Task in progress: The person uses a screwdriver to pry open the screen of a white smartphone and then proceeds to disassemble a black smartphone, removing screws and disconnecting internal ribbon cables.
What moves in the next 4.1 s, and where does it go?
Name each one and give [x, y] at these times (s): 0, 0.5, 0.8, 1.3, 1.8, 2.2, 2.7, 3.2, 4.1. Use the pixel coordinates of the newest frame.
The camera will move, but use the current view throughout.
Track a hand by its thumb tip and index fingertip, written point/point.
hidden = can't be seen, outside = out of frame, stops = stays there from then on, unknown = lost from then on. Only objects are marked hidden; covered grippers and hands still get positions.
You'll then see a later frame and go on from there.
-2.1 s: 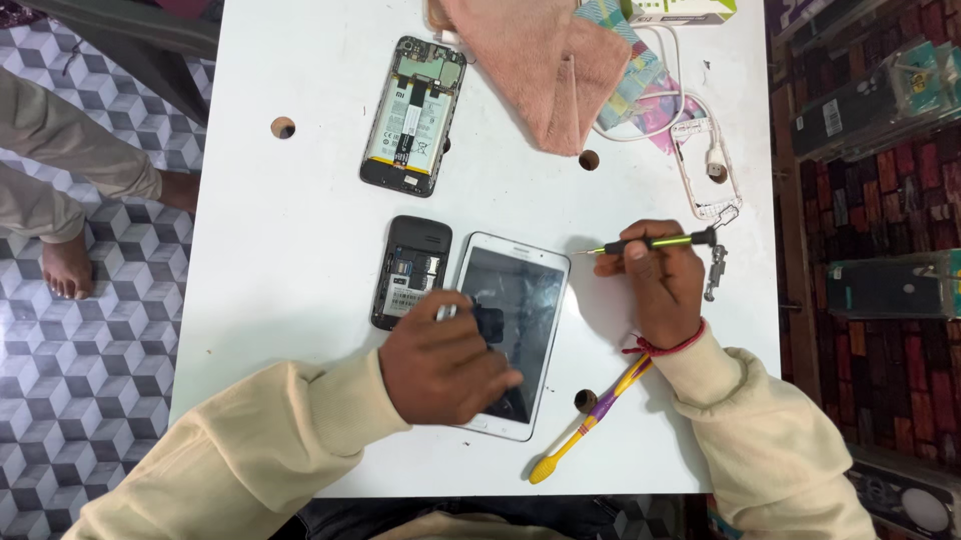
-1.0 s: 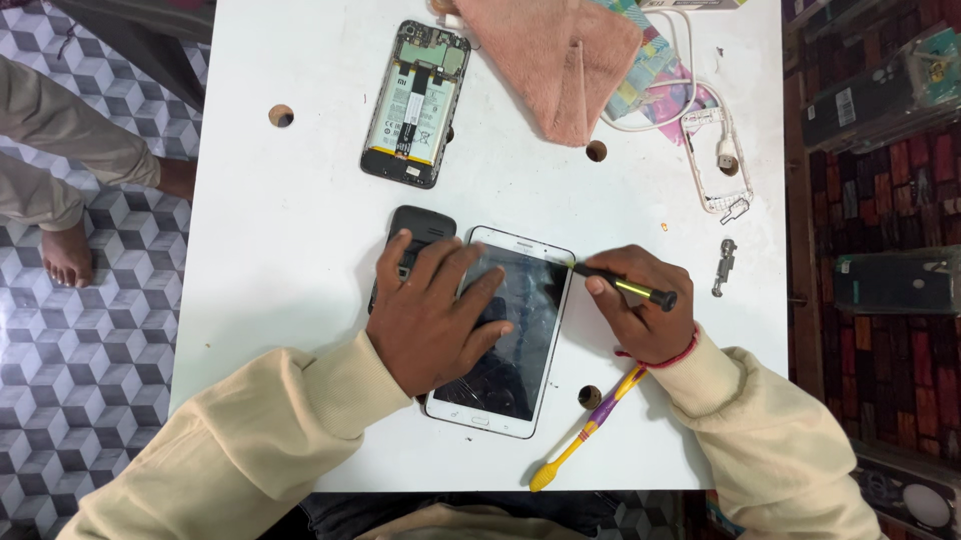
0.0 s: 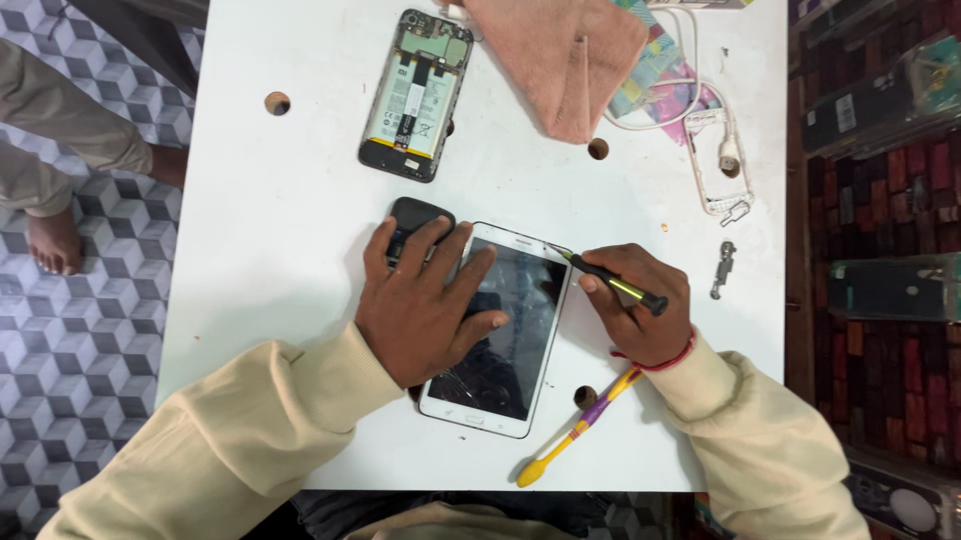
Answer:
green and black screwdriver: [607, 278] [600, 289] [606, 283] [649, 234] [623, 277] [594, 290] [583, 295] [590, 293] [624, 291]
yellow and purple toothbrush: [586, 415] [586, 415] [586, 415] [603, 398] [470, 209] [455, 195] stops
left hand: [504, 316]/[482, 254] [504, 308]/[486, 251] [535, 497]/[575, 426] [557, 501]/[575, 443] [470, 288]/[482, 263] [433, 276]/[443, 229] [476, 307]/[486, 258] [500, 330]/[493, 258] [497, 332]/[483, 269]
right hand: [584, 273]/[591, 257] [575, 282]/[584, 268] [580, 271]/[592, 259] [630, 232]/[630, 219] [604, 271]/[613, 256] [566, 284]/[581, 267] [561, 293]/[568, 278] [569, 292]/[575, 278] [599, 275]/[602, 274]

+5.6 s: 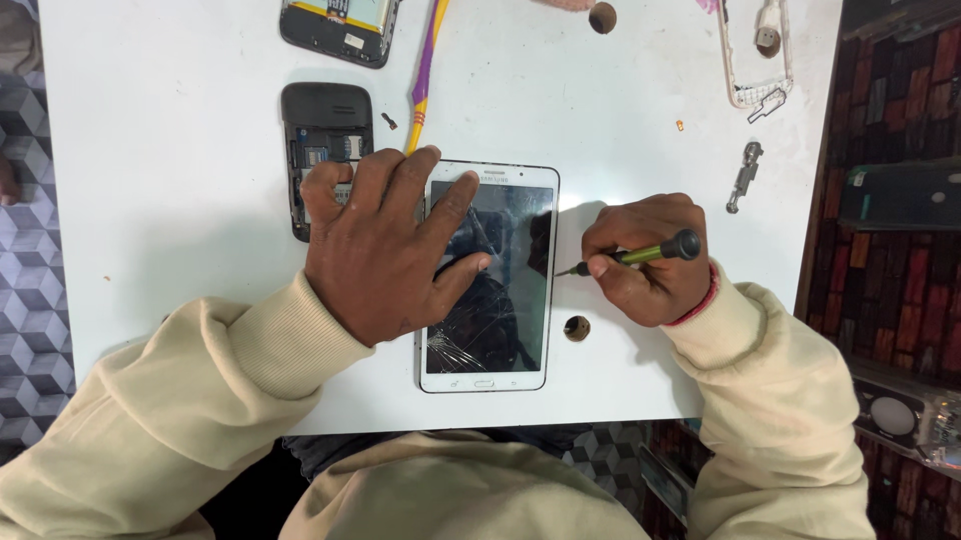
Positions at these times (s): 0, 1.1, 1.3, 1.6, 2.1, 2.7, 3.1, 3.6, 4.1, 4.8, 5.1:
green and black screwdriver: [631, 256] [573, 328] [571, 338] [558, 350] [524, 385] [493, 368] [503, 367] stops
left hand: [479, 262]/[456, 185] [482, 258]/[457, 181] [484, 259]/[457, 181] [486, 257]/[457, 183] [489, 264]/[460, 185] [431, 206]/[457, 185] [427, 201]/[448, 189] stops
right hand: [593, 255]/[601, 262] [553, 372]/[550, 357] [552, 378]/[542, 366] [546, 389]/[521, 371] [498, 414]/[475, 388] [471, 382]/[455, 361] [479, 381]/[467, 358] [482, 368]/[466, 349] [486, 371]/[470, 354] [481, 370]/[461, 353] [481, 371]/[460, 354]

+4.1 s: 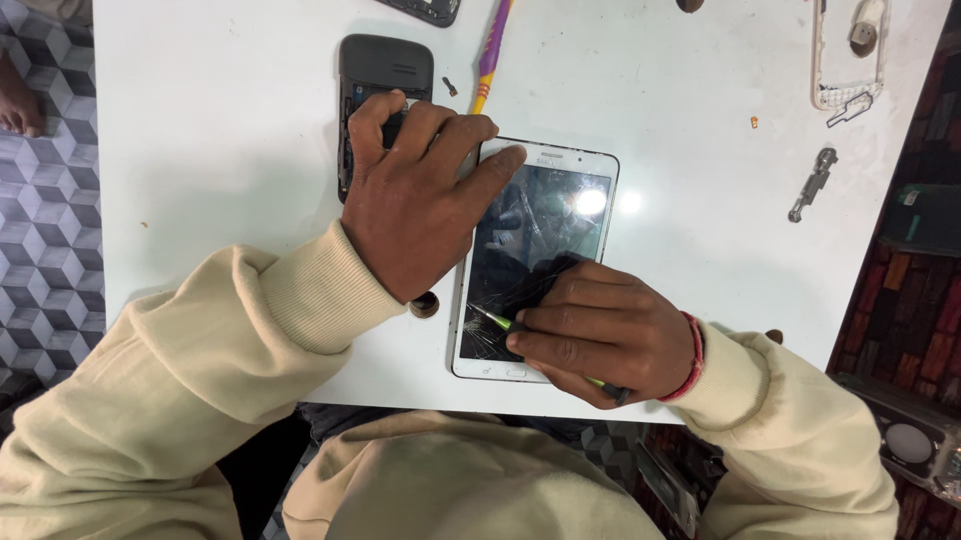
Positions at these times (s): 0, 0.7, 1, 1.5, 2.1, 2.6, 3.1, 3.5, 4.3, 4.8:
green and black screwdriver: [547, 351] [542, 349] [541, 350] [567, 322] [617, 295] [612, 313] [602, 259] [589, 267] [653, 220] [656, 193]
left hand: [480, 169]/[503, 158] [480, 169]/[502, 161] [478, 168]/[501, 160] [473, 174]/[507, 160] [471, 178]/[506, 161] [471, 174]/[508, 158] [481, 175]/[510, 156] [481, 171]/[509, 155] [468, 165]/[504, 138] [537, 237]/[510, 140]
right hand: [523, 354]/[511, 336] [517, 353]/[502, 333] [517, 355]/[501, 335] [546, 318]/[536, 304] [594, 285]/[587, 278] [588, 310]/[579, 300] [593, 302]/[615, 186] [568, 277]/[576, 205] [635, 231]/[634, 172] [615, 195]/[642, 149]

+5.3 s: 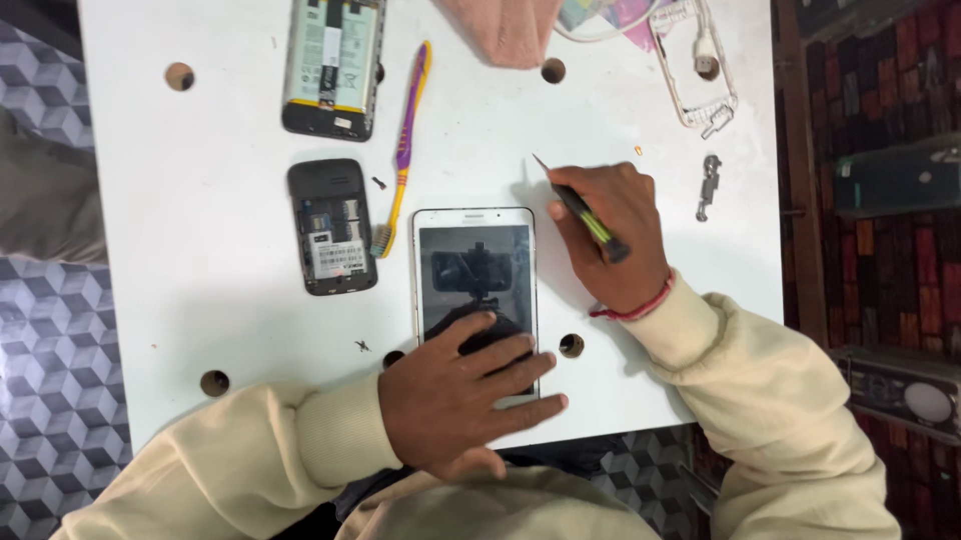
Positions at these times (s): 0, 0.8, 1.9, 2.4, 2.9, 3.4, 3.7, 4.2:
green and black screwdriver: [583, 213] [542, 207] [585, 260] [553, 225] [541, 223] [544, 198] [531, 191] [521, 182]
white smartphone with cracked screen: [475, 312] [475, 312] [475, 312] [475, 312] [481, 288] [481, 289] [496, 306] [495, 298]
left hand: [513, 474]/[559, 397] [513, 417]/[538, 363] [507, 401]/[517, 352] [506, 405]/[518, 353] [496, 417]/[525, 366] [495, 411]/[529, 368] [505, 431]/[544, 392] [517, 438]/[534, 356]
right hand: [553, 204]/[553, 177] [556, 218]/[538, 185] [586, 270]/[576, 269] [538, 255]/[547, 190] [529, 240]/[535, 204] [556, 210]/[558, 182] [577, 203]/[543, 186] [572, 213]/[539, 176]

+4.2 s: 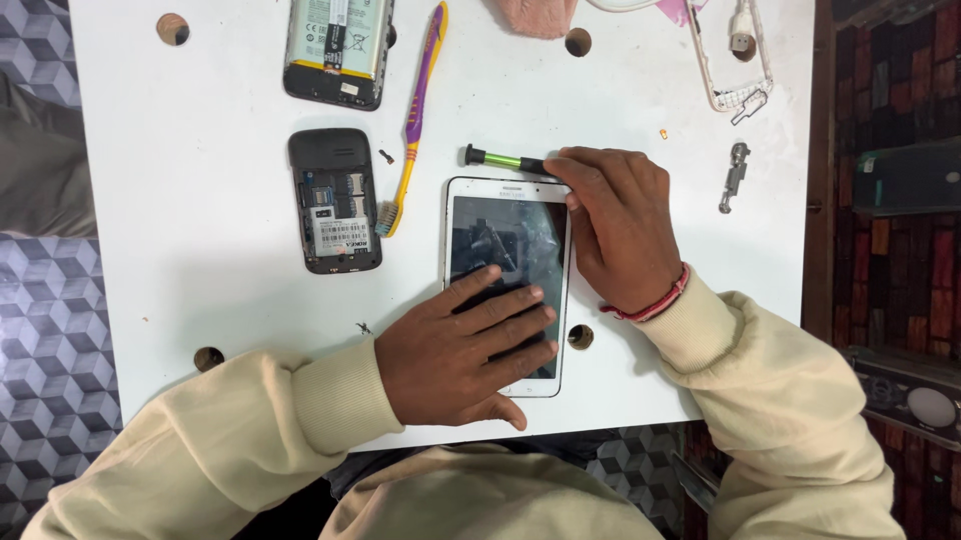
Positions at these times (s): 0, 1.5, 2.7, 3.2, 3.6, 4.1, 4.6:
green and black screwdriver: [535, 166] [518, 127] stops
white smartphone with cracked screen: [505, 287] [516, 270] [515, 244] stops
small grey metal bracket: [734, 177] [734, 177] [734, 177] [734, 177] [699, 157] [656, 131] [668, 150]
left hand: [524, 430]/[543, 347] [528, 406]/[555, 354] [518, 357]/[529, 348] [513, 361]/[501, 360] [363, 168]/[333, 123] [325, 156]/[305, 91] [352, 124]/[313, 50]
right hand: [585, 200]/[552, 161] [593, 188]/[581, 135] [568, 219]/[557, 214] [572, 222]/[560, 215] [672, 169]/[660, 118] [607, 183]/[580, 139] [488, 373]/[457, 297]

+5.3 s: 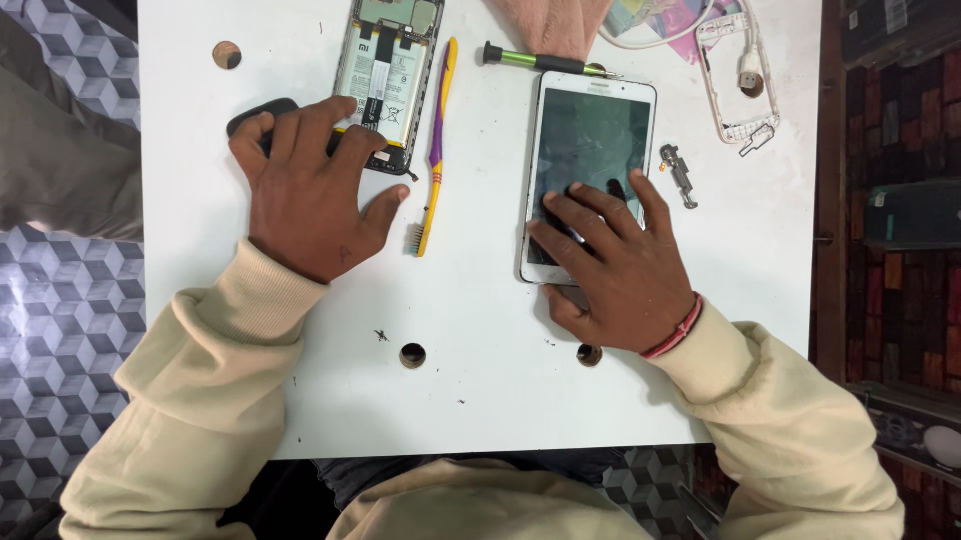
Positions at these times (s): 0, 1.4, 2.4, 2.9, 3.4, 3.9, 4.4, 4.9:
green and black screwdriver: [551, 63] [551, 63] [558, 61] [448, 349] [467, 296] [467, 292] [471, 288] [464, 303]
yellow and purple toothbrush: [437, 150] [437, 150] [437, 150] [437, 150] [437, 150] [437, 150] [487, 141] [496, 132]
small black phone without back cover: [282, 162] [282, 162] [306, 199] [303, 170] [303, 170] [290, 166] [288, 172] [288, 176]
opened black smartphone with exposed battery: [383, 81] [385, 87] [385, 87] [385, 87] [385, 87] [386, 81] [420, 132] [425, 190]
left hand: [396, 194]/[372, 150] [262, 121]/[247, 93] [319, 171]/[282, 131] [293, 136]/[307, 120] [396, 174]/[341, 103] [416, 201]/[386, 150] [424, 215]/[382, 179] [432, 254]/[422, 132]
right hand: [555, 289]/[539, 228] [535, 278]/[531, 262] [537, 75]/[537, 71] [444, 340]/[432, 327] [480, 306]/[454, 287] [473, 298]/[455, 282] [470, 291]/[461, 278] [479, 282]/[463, 259]

